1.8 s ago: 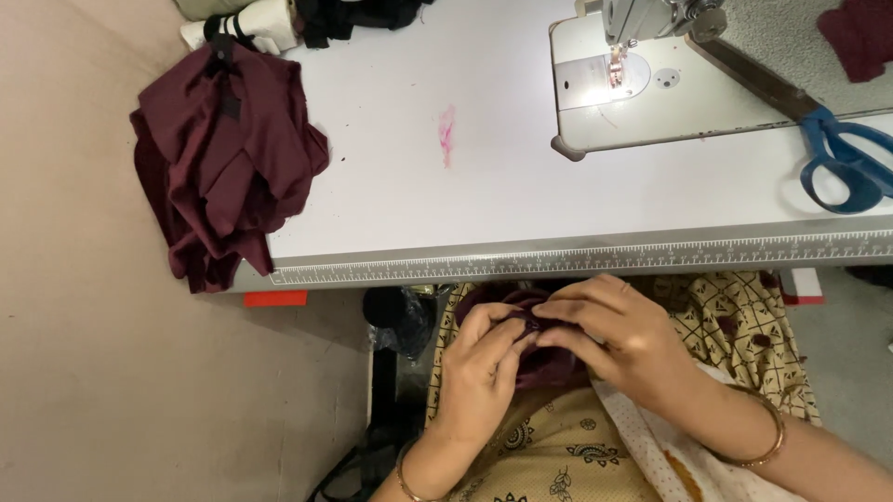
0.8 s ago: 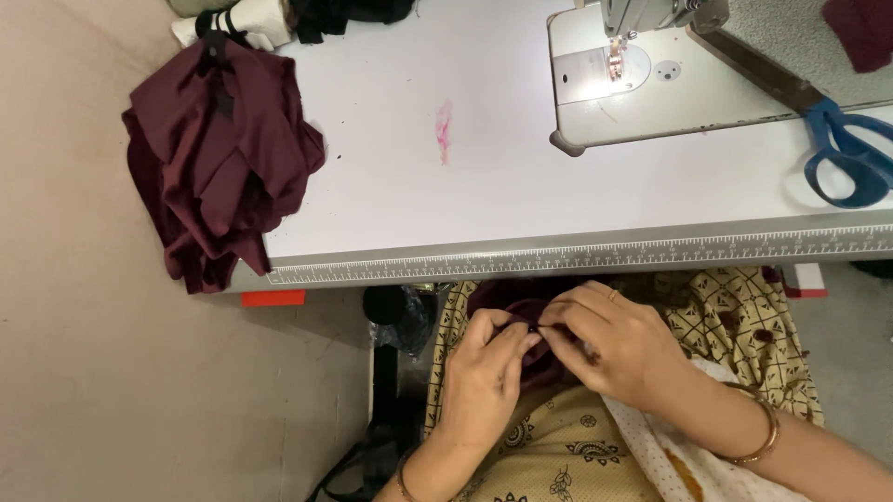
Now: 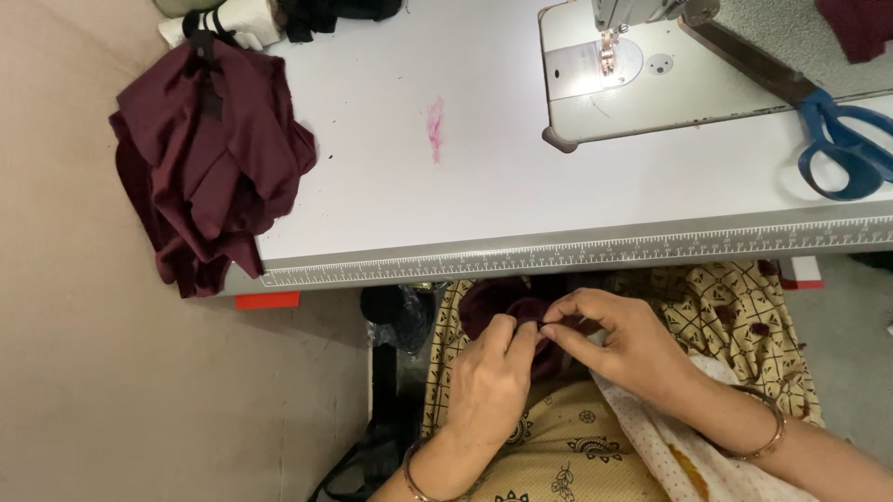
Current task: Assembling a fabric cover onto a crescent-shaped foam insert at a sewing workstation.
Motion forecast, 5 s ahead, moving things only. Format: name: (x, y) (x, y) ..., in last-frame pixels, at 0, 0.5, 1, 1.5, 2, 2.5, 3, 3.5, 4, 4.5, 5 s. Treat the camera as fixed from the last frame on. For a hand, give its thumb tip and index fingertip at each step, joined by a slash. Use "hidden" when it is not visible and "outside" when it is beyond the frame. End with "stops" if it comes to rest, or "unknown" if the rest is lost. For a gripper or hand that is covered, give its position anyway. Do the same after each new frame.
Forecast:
maroon fabric cover with black zipper: (522, 314) (519, 321) (522, 324) (544, 317) (551, 343) (563, 318) (568, 277) (582, 271) (552, 310) (592, 330) (559, 319)
left hand: (530, 342)/(526, 326) (543, 367)/(535, 362) (564, 405)/(559, 395) (529, 355)/(530, 331) (511, 336)/(513, 298) (547, 324)/(524, 289) (582, 358)/(580, 338) (588, 341)/(587, 321) (528, 289)/(521, 278) (572, 352)/(578, 269) (518, 299)/(528, 255)
right hand: (554, 335)/(552, 319) (566, 347)/(559, 335) (584, 384)/(575, 364) (571, 331)/(572, 301) (565, 326)/(541, 298) (580, 292)/(566, 257) (586, 275)/(598, 216) (604, 275)/(619, 243) (583, 293)/(568, 268) (630, 280)/(590, 274) (593, 362)/(549, 295)

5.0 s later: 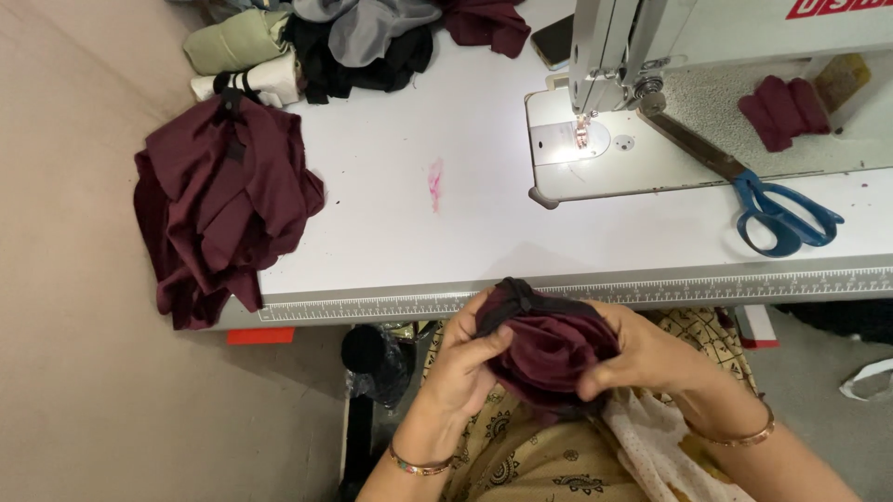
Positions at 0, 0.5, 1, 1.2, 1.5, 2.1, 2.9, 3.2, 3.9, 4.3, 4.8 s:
maroon fabric cover with black zipper: (548, 349) (563, 368) (561, 370) (560, 384) (568, 384) (570, 349) (584, 357) (586, 345) (579, 357) (582, 362) (566, 332)
left hand: (512, 328)/(520, 290) (540, 314)/(542, 303) (542, 310)/(542, 288) (563, 320)/(561, 299) (579, 331)/(579, 310) (494, 317)/(512, 298) (533, 359)/(536, 333) (539, 355)/(529, 308) (530, 321)/(545, 316) (531, 320)/(542, 319) (571, 352)/(543, 292)
right hand: (580, 386)/(538, 328) (598, 372)/(551, 340) (580, 381)/(550, 351) (617, 413)/(551, 375) (602, 428)/(560, 384) (562, 388)/(556, 321) (571, 398)/(564, 373) (573, 383)/(566, 340) (573, 362)/(566, 332) (574, 384)/(562, 361) (547, 393)/(544, 359)

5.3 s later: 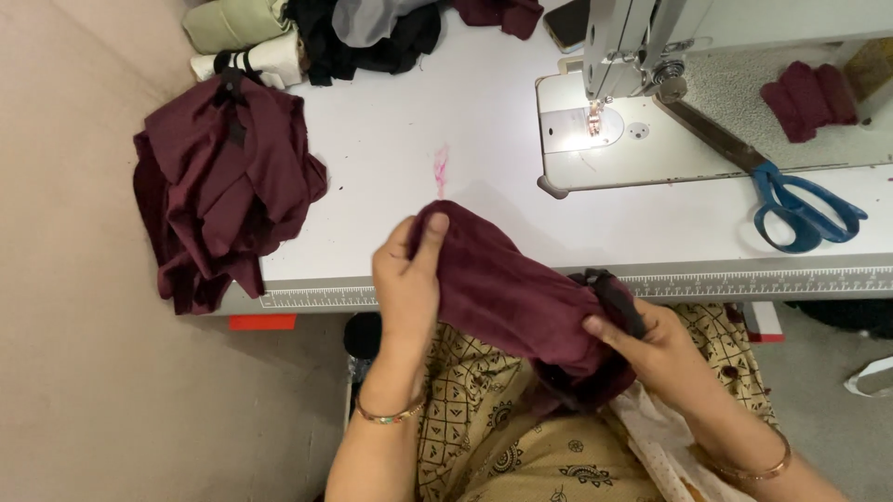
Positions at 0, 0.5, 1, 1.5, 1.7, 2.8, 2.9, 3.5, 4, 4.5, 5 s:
maroon fabric cover with black zipper: (533, 307) (566, 225) (561, 248) (551, 334) (565, 330) (587, 330) (590, 333) (597, 344) (583, 342) (577, 331) (591, 330)
left hand: (440, 217)/(450, 222) (501, 221)/(505, 197) (548, 325)/(538, 303) (564, 386)/(571, 267) (560, 371)/(562, 255) (576, 393)/(584, 273) (575, 359)/(578, 261) (572, 384)/(582, 267) (538, 346)/(568, 279) (562, 333)/(559, 301) (575, 370)/(572, 344)
right hand: (589, 328)/(579, 323) (602, 191)/(577, 196) (582, 208)/(601, 240) (575, 356)/(572, 333) (618, 292)/(604, 301) (602, 311)/(576, 265) (607, 313)/(579, 274) (620, 320)/(585, 275) (613, 344)/(584, 284) (587, 368)/(580, 304) (611, 333)/(631, 302)

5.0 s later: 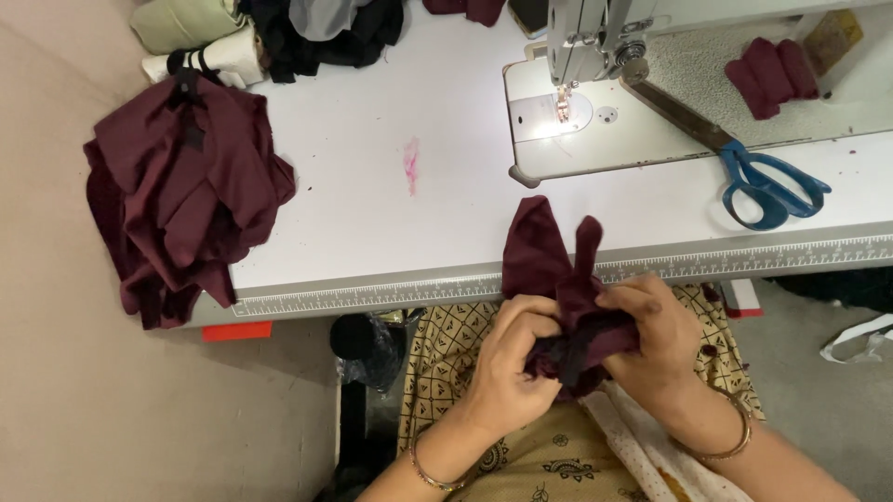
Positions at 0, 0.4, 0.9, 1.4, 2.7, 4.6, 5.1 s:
maroon fabric cover with black zipper: (569, 318) (538, 322) (513, 300) (513, 287) (560, 201) hidden (478, 169)
left hand: (554, 359)/(550, 333) (516, 335)/(508, 318) (445, 320)/(443, 314) (395, 295)/(397, 284) (309, 219)/(298, 197) unknown
right hand: (590, 319)/(608, 288) (603, 341)/(610, 265) (671, 217)/(652, 217) (762, 181)/(732, 188) outside outside unknown

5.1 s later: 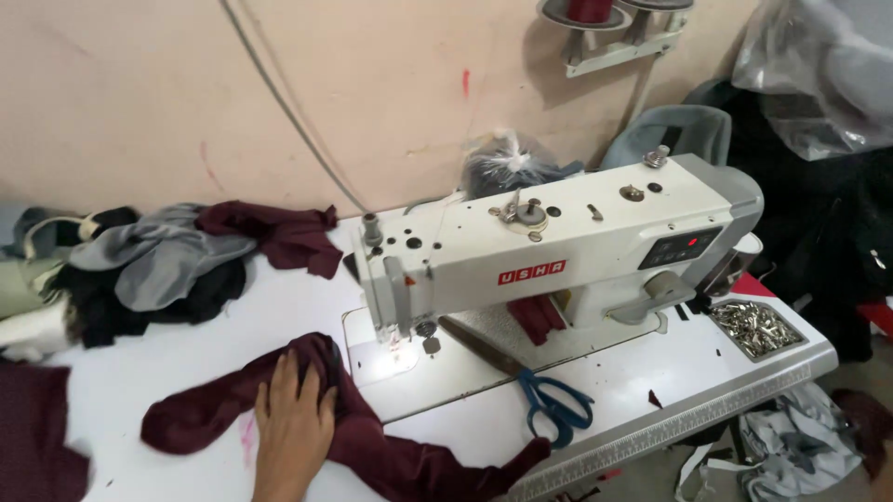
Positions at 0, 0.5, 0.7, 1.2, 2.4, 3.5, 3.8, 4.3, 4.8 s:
maroon fabric cover with black zipper: (335, 418) (320, 436) (333, 456) stops
gray crescent-shaped foam neck pillow: (719, 218) (637, 438) (552, 492) outside (362, 450) stops
left hand: (331, 394)/(312, 362) (308, 399)/(294, 366) (320, 496)/(326, 455) outside outside stops

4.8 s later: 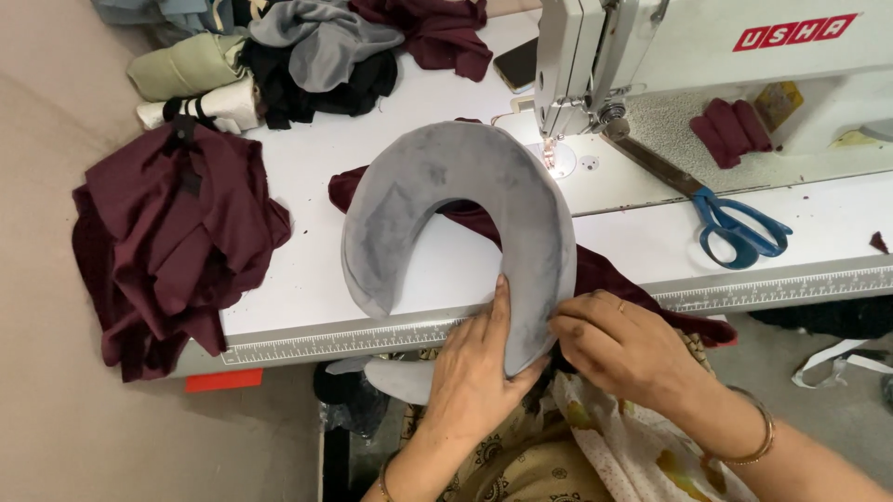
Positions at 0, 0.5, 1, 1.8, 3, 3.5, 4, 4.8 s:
gray crescent-shaped foam neck pillow: (502, 223) (504, 227) (512, 226) (513, 243) (489, 265) (496, 264) (499, 271) (479, 306)
left hand: (543, 365)/(495, 276) (560, 355)/(496, 270) (552, 355)/(509, 271) (533, 375)/(520, 309) (576, 331)/(467, 273) (541, 276)/(491, 224) (529, 295)/(454, 234) (505, 374)/(398, 283)
right hand: (564, 343)/(558, 322) (574, 336)/(572, 314) (576, 333)/(577, 310) (562, 186)/(565, 167) (570, 282)/(549, 252) (550, 278)/(558, 208) (559, 299)/(576, 215) (573, 298)/(551, 278)

